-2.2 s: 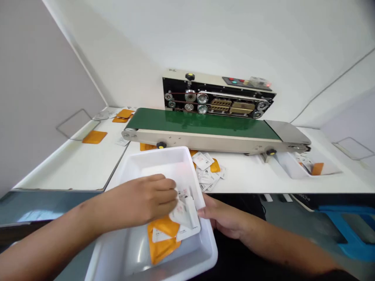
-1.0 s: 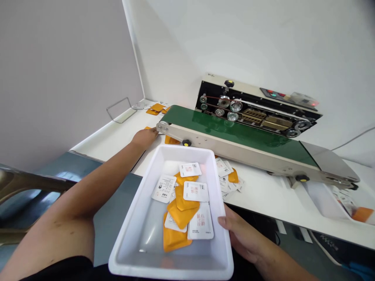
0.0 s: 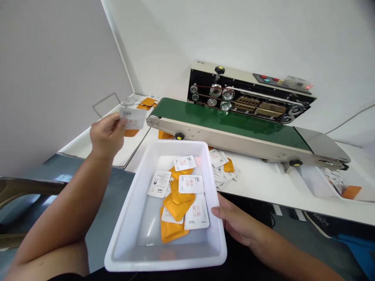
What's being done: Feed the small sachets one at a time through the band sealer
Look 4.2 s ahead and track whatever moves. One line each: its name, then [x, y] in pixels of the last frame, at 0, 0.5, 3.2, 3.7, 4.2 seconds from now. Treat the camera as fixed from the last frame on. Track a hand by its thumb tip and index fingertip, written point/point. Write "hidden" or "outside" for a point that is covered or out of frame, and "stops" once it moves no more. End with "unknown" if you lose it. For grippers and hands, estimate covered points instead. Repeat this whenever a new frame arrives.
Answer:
white plastic tray: [171, 206] [171, 199] [172, 203] [172, 203] [173, 196]
small bunch of white and orange sachets: [132, 121] [178, 176] [178, 176] hidden hidden
large bunch of orange and white sachets: [147, 103] [144, 103] [107, 98] [182, 186] [176, 181]
bunch of white sachets with an orange one: hidden hidden [128, 109] [128, 109] [139, 110]
left hand: [125, 119]/[129, 114] [142, 105]/[136, 100] [112, 111]/[100, 99] [163, 206]/[185, 189] [144, 120]/[139, 101]
right hand: [213, 211]/[199, 189] [212, 212]/[196, 189] [205, 214]/[196, 189] stops

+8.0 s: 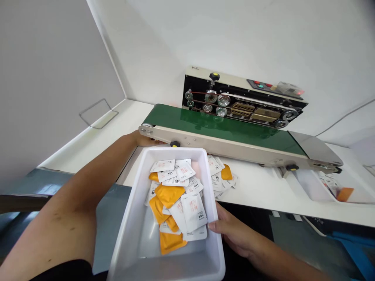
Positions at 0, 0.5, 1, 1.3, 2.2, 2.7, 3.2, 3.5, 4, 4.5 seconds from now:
handful of mostly white sachets: hidden hidden [147, 146] [139, 151] [140, 145] [109, 127] [151, 157] [182, 187] stops
small stack of orange and white sachets: hidden hidden hidden hidden hidden [107, 164] [107, 164] [107, 164] [116, 161] [110, 171]

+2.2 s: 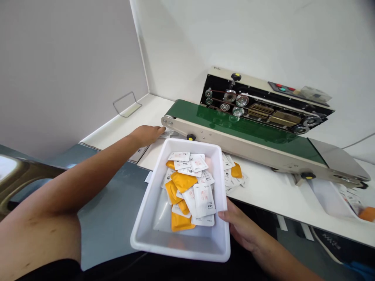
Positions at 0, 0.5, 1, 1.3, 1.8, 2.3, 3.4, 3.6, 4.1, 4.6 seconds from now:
white plastic tray: [186, 198] [186, 197] [186, 197] [186, 197] [185, 196] [185, 195] [134, 186] [118, 165] [113, 151] [135, 125]
handful of mostly white sachets: [157, 134] [134, 115] [169, 144] [194, 174] [194, 174] [194, 174] hidden hidden hidden hidden
small stack of orange and white sachets: hidden [143, 138] [143, 138] [143, 138] [139, 144] [135, 151] hidden hidden hidden hidden
left hand: [156, 136]/[162, 132] [135, 119]/[128, 117] [165, 144]/[165, 135] [169, 175]/[180, 148] [141, 147]/[145, 142] [128, 160]/[139, 152] unknown
right hand: [218, 213]/[208, 191] [219, 213]/[208, 190] [217, 211]/[207, 189] [218, 211]/[208, 189] [217, 211]/[208, 191] [217, 211]/[207, 190] [182, 202]/[176, 177] [172, 190]/[171, 167] [202, 219]/[195, 200] [218, 221]/[209, 205]

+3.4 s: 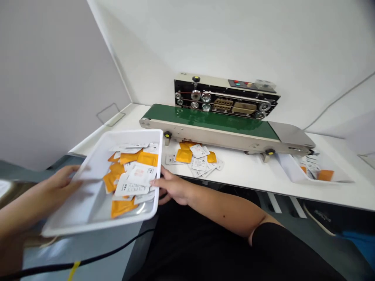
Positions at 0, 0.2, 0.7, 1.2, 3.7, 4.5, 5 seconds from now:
white plastic tray: [114, 180] [102, 168] [99, 157] [119, 133] [115, 125] stops
right hand: [149, 182]/[152, 168] [142, 175]/[148, 161] [176, 199]/[170, 186] [190, 200]/[184, 189] [203, 188]/[195, 183] [178, 166]/[175, 155] [177, 165]/[176, 156]

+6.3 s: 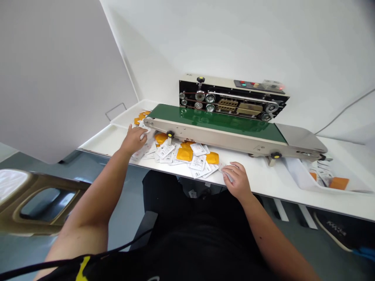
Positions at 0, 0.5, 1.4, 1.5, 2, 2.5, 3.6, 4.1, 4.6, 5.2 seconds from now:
white printed sachet: hidden [146, 147] [167, 155] [178, 152] [224, 133] [271, 113] [237, 109] stops
white printed sachet: hidden hidden hidden hidden hidden [159, 148] [162, 152] [203, 171] [287, 113] [268, 112]
left hand: [146, 137]/[149, 133] [145, 147]/[144, 139] [167, 157]/[166, 155] [175, 158]/[175, 155] [194, 173]/[204, 167] [161, 148]/[158, 140] [163, 154]/[164, 150] [200, 168]/[195, 166] [176, 151]/[175, 146] [177, 152]/[178, 149]
right hand: [225, 175]/[220, 171] [224, 174]/[219, 171] [203, 173]/[201, 161] [201, 171]/[200, 159] unknown

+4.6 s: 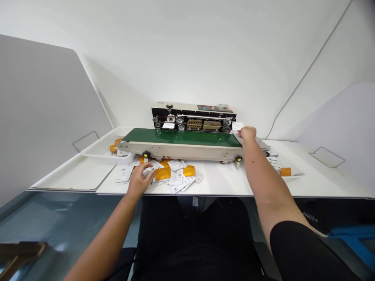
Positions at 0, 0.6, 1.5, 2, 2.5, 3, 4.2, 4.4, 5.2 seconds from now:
white printed sachet: [237, 126] [224, 127] [200, 128] [200, 128] [200, 128] [200, 128] hidden hidden hidden
orange sachet: [162, 174] [162, 174] [161, 169] [175, 180] [179, 178] [181, 186] [174, 170] [174, 166] [227, 129]
left hand: [154, 171]/[153, 166] [155, 171]/[155, 169] [159, 172]/[160, 165] [173, 180]/[173, 171] [174, 179]/[172, 173] [177, 185]/[178, 177] [169, 173]/[166, 171] [171, 177]/[166, 175] [170, 176]/[170, 175]

